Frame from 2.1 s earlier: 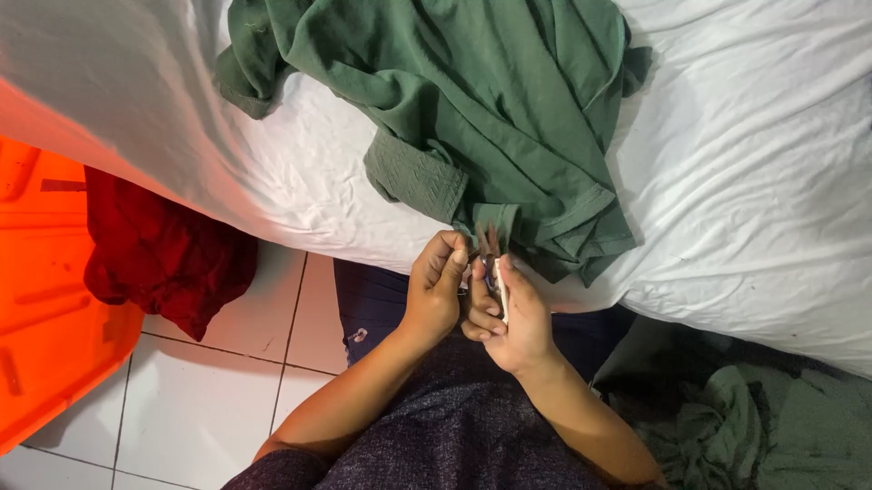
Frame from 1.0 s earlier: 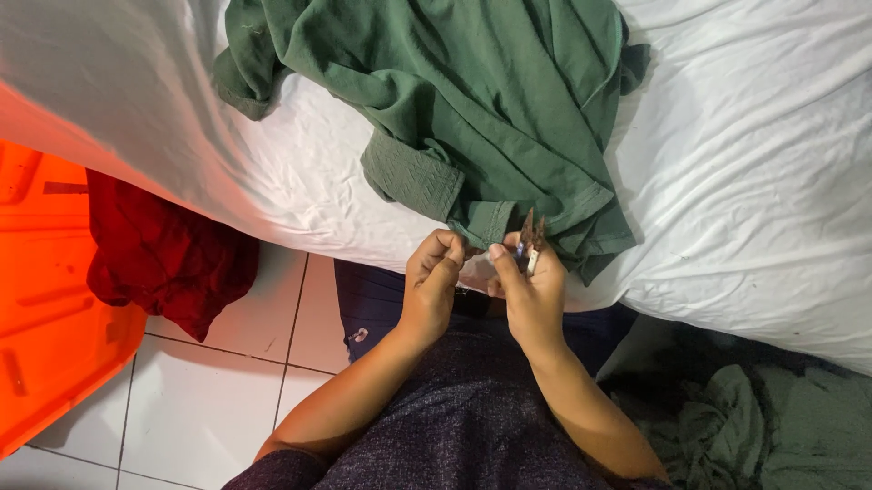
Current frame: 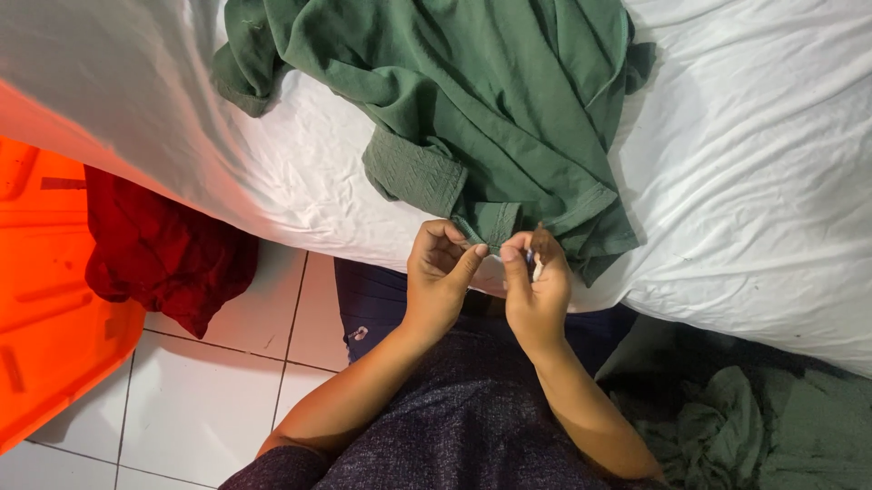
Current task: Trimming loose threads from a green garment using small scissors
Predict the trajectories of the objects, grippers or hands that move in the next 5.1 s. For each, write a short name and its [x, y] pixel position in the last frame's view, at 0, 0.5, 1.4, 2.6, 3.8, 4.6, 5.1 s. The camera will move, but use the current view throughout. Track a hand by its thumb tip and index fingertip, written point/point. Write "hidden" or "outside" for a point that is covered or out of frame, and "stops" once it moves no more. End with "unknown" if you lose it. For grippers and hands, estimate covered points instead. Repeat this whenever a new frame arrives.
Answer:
small thread snips: [535, 256] [539, 257] [531, 268] [521, 241] [552, 240] [527, 295] [525, 246]
left hand: [481, 244]/[459, 239] [476, 242]/[448, 226] [438, 197]/[405, 190] [453, 239]/[429, 216] [451, 231]/[438, 186] [444, 236]/[436, 189] [481, 230]/[436, 190]
right hand: [505, 242]/[504, 251] [504, 247]/[518, 245] [502, 271]/[499, 245] [477, 236]/[499, 225] [514, 221]/[523, 217] [482, 300]/[485, 287] [487, 233]/[495, 223]

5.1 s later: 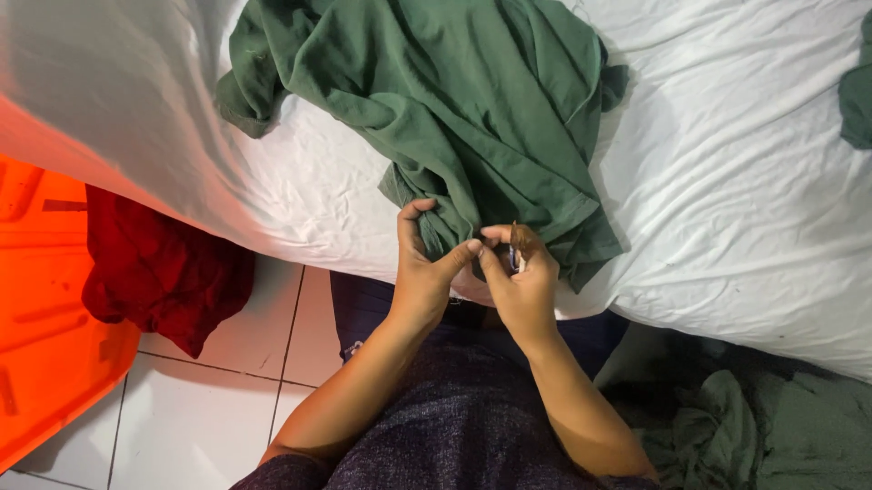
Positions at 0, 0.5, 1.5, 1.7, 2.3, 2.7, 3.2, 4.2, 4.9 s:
small thread snips: [515, 253] [501, 257] [507, 255] [506, 255] [511, 249] [516, 252] [507, 258] [503, 252] [474, 281]
left hand: [473, 239]/[430, 203] [457, 237]/[421, 206] [470, 239]/[467, 220] [477, 244]/[474, 225] [464, 239]/[461, 223] [444, 237]/[437, 215] [462, 236]/[461, 233] [449, 235]/[456, 241] [445, 237]/[450, 246]
right hand: [479, 242]/[486, 232] [473, 232]/[474, 232] [491, 232]/[488, 243] [484, 231]/[482, 239] [472, 244]/[483, 236] [489, 237]/[496, 235] [484, 237]/[490, 239] [476, 241]/[483, 239] [483, 276]/[459, 290]

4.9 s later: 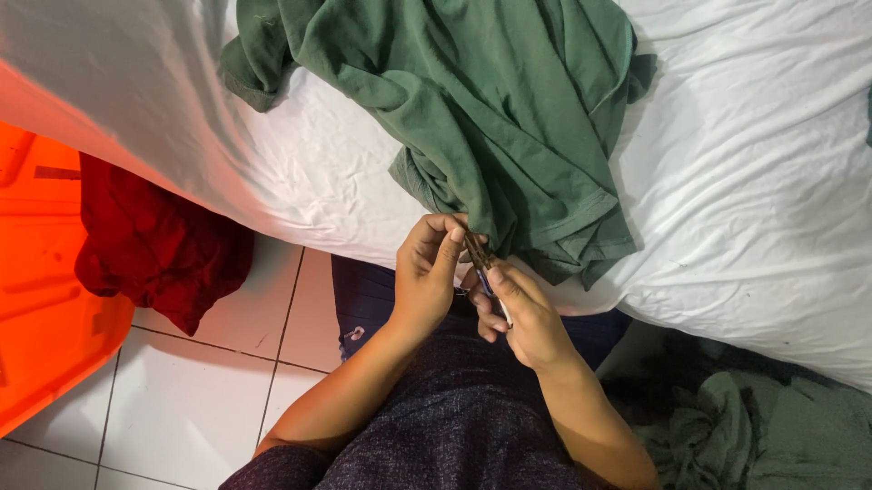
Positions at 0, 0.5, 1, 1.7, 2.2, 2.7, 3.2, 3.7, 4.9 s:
small thread snips: [485, 274] [484, 271] [478, 262] [480, 260] [497, 273] [506, 273] [504, 275] [478, 283] [458, 266]
left hand: [460, 227]/[465, 236] [452, 227]/[458, 238] [452, 229]/[460, 243] [451, 231]/[462, 245] [467, 238]/[458, 213] [487, 233]/[478, 210] [463, 232]/[467, 229] [440, 234]/[443, 239] [434, 236]/[440, 244]
right hand: [495, 269]/[469, 281] [494, 263]/[469, 282] [485, 250]/[466, 268] [485, 244]/[464, 266] [504, 260]/[476, 276] [514, 265]/[487, 278] [514, 263]/[482, 276] [488, 273]/[462, 290] [466, 252]/[447, 267]

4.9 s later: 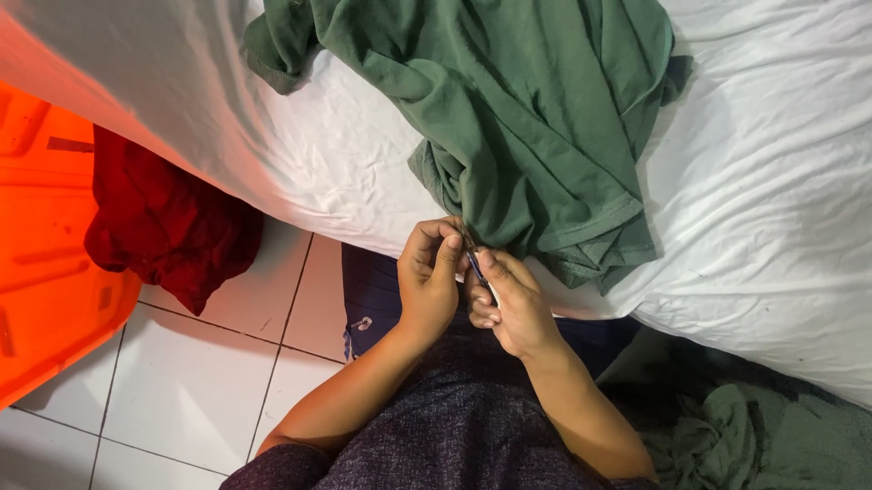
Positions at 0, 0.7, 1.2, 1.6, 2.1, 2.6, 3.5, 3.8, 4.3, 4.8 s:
green garment: [507, 95] [504, 95] [505, 97] [511, 98] [511, 96] [514, 100] [512, 102] [515, 95] [522, 81] [515, 83]
small thread snips: [476, 264] [466, 256] [516, 266] [543, 255] [585, 208] [593, 216] [572, 254] [561, 264] [771, 282] [690, 258]
left hand: [454, 232]/[460, 240] [450, 234]/[461, 248] [450, 231]/[455, 244] [472, 246]/[457, 235] [481, 208]/[448, 178] [463, 211]/[468, 202] [492, 239]/[495, 204] [528, 243]/[537, 203] [452, 112]/[473, 122] [403, 120]/[414, 151]
right hand: [485, 250]/[464, 264] [476, 248]/[458, 271] [533, 260]/[493, 273] [491, 250]/[529, 228] [553, 213]/[556, 212] [564, 220]/[566, 220] [527, 245]/[550, 249] [523, 250]/[547, 249] [723, 255]/[721, 260] [652, 235]/[656, 236]

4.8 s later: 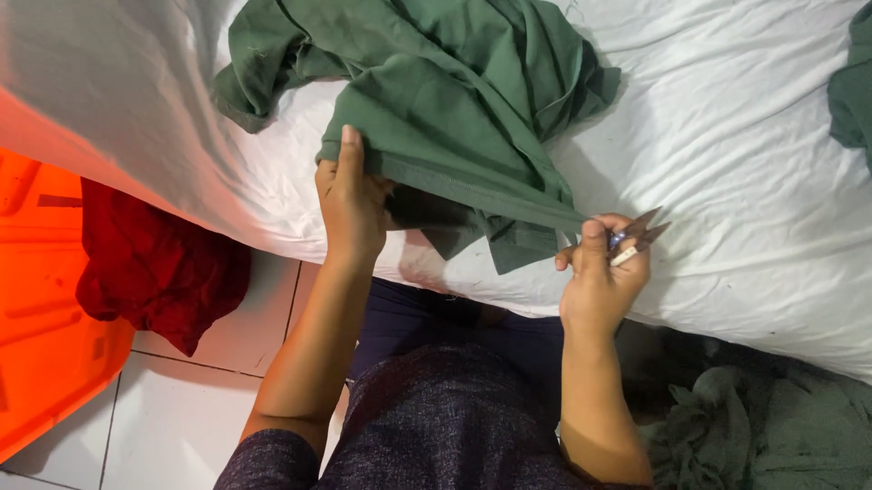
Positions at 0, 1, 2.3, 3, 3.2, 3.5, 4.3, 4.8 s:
small thread snips: [632, 240] [579, 248] [616, 251] [543, 244] [540, 251] [531, 256] [531, 253] [524, 259]
left hand: [349, 140]/[364, 167] [480, 213]/[475, 235] [440, 213]/[445, 204] [428, 206]/[449, 198] [484, 234]/[473, 215] [494, 247]/[481, 228] [500, 226]/[484, 233] [499, 218]/[463, 224]
right hand: [595, 222]/[601, 224] [532, 246]/[551, 237] [569, 245]/[592, 242] [495, 253]/[510, 240] [490, 254]/[506, 241] [491, 260]/[502, 245] [487, 262]/[511, 249] [480, 271]/[501, 255]

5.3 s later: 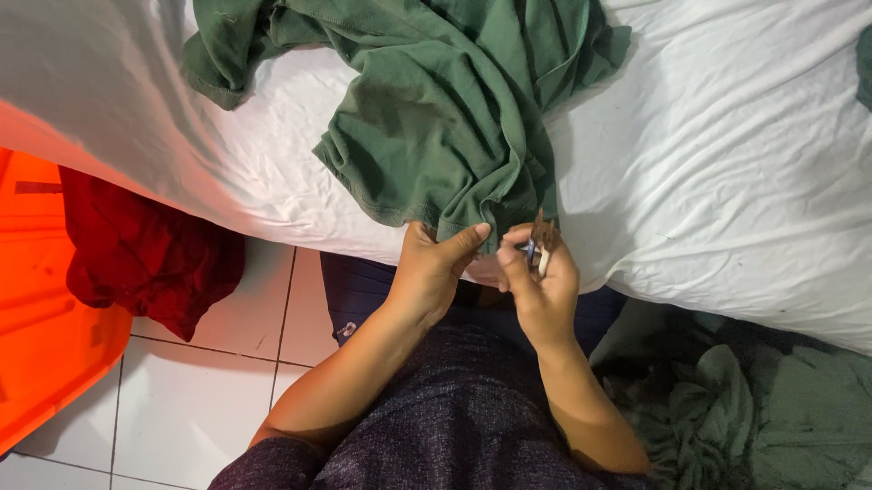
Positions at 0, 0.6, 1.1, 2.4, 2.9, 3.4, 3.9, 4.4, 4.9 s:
small thread snips: [540, 245] [568, 256] [519, 262] [539, 246] [520, 274] [501, 273] [500, 266] stops
left hand: [498, 219]/[475, 217] [491, 230]/[478, 223] [487, 227]/[476, 223] [489, 234]/[492, 237] [489, 229]/[492, 236] [487, 226]/[493, 232] [488, 233]/[494, 241] [487, 235]/[494, 250] [476, 230]/[483, 247]
right hand: [504, 244]/[508, 237] [531, 241]/[523, 246] [491, 239]/[496, 239] [514, 237]/[513, 242] [534, 267]/[499, 276] [516, 270]/[486, 290] [512, 260]/[481, 278] [511, 252]/[490, 274] [515, 257]/[490, 277]

